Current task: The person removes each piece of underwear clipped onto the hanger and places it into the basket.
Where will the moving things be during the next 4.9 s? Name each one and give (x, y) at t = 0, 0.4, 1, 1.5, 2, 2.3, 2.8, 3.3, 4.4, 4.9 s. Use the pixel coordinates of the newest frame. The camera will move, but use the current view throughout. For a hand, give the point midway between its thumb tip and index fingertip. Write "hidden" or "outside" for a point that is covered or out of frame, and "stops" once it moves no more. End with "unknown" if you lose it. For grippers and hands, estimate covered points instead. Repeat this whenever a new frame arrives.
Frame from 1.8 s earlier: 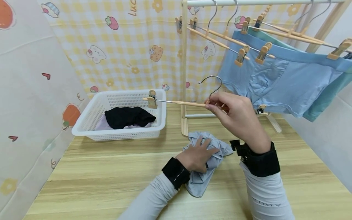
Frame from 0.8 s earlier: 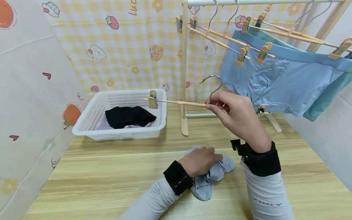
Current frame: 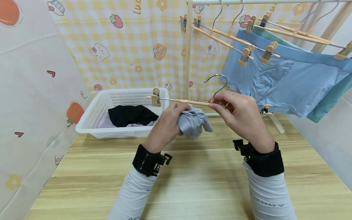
light gray underwear: (193, 122) (163, 106) (135, 105) (122, 119) stops
wooden clip hanger: (212, 104) (212, 104) (211, 104) (211, 105) (213, 104) (220, 101) (251, 90) (293, 66) (288, 35) (262, 29)
left hand: (184, 117) (152, 101) (125, 99) (125, 98) (137, 95) (146, 99) (156, 110) (157, 113) (158, 114) (160, 115)
right hand: (210, 105) (211, 104) (209, 105) (210, 106) (212, 105) (218, 101) (248, 89) (294, 63) (288, 34) (263, 26)

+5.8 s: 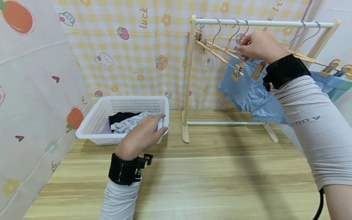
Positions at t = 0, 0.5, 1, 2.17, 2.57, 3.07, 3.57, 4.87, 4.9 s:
light blue boxer briefs: (255, 92) (255, 92) (255, 92) (277, 97) (276, 95) (279, 95) (281, 103) (243, 134) (241, 134)
wooden clip hanger: (290, 54) (290, 54) (290, 54) (287, 53) (288, 50) (293, 50) (293, 63) (240, 107) (238, 108)
right hand: (240, 49) (266, 42) (298, 45) (285, 53) (288, 48) (293, 48) (292, 60) (240, 107) (238, 108)

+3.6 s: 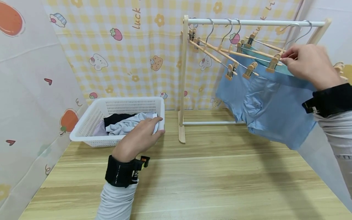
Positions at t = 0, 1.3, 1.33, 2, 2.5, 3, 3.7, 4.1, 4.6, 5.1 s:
light blue boxer briefs: (268, 103) (235, 134) (234, 134) (212, 141) (189, 145) (185, 141) (185, 141) (186, 142) (185, 144) (211, 157)
wooden clip hanger: (283, 62) (233, 107) (231, 108) (209, 118) (201, 115) (198, 112) stops
left hand: (160, 125) (161, 123) (161, 123) (159, 109) (154, 104) (150, 104) (147, 105) (149, 109) stops
right hand: (284, 59) (234, 107) (233, 108) (210, 120) (203, 116) (200, 112) stops

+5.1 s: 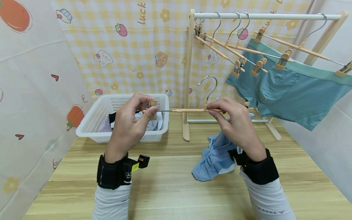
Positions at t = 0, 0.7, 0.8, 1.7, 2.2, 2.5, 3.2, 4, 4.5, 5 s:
light blue boxer briefs: (217, 156) (215, 158) (215, 158) (213, 161) (218, 154) (217, 150) (213, 149) (213, 162) stops
wooden clip hanger: (205, 110) (200, 113) (197, 115) (189, 120) (184, 115) (179, 112) (176, 110) stops
left hand: (154, 107) (158, 101) (162, 102) (183, 120) (180, 117) (175, 114) stops
right hand: (207, 110) (200, 114) (198, 116) (191, 121) (216, 103) (225, 98) (222, 101) (224, 101) (224, 101) (224, 97)

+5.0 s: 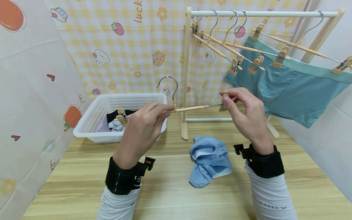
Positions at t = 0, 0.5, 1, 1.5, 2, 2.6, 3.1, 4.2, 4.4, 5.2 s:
light blue boxer briefs: (210, 161) (210, 161) (210, 161) (210, 161) (210, 161) (210, 161) (216, 161) (212, 165) (211, 160) (162, 111)
wooden clip hanger: (174, 110) (181, 116) (186, 116) (187, 118) (195, 113) (200, 109) (201, 110) (202, 109) (203, 109) (209, 105)
left hand: (170, 112) (178, 117) (180, 118) (183, 119) (198, 127) (214, 154) (213, 160) (206, 161) (206, 152) (149, 108)
right hand: (221, 96) (204, 104) (186, 116) (188, 119) (195, 113) (201, 111) (201, 111) (201, 112) (203, 111) (210, 107)

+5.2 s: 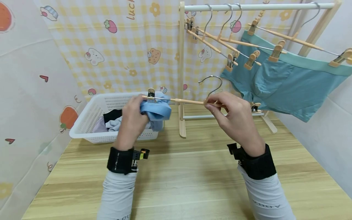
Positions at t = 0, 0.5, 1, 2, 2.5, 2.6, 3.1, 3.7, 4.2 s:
light blue boxer briefs: (157, 111) (127, 108) (126, 116) (118, 123) stops
wooden clip hanger: (205, 103) (203, 105) (202, 105) (207, 103) (221, 97) (225, 97) (257, 81) (296, 54) (309, 43)
left hand: (145, 107) (113, 103) (106, 101) (134, 98) (157, 109) (159, 112) (164, 117) (166, 118) unknown
right hand: (205, 105) (203, 106) (201, 107) (206, 104) (221, 97) (224, 96) (259, 80) (300, 51) (317, 36)

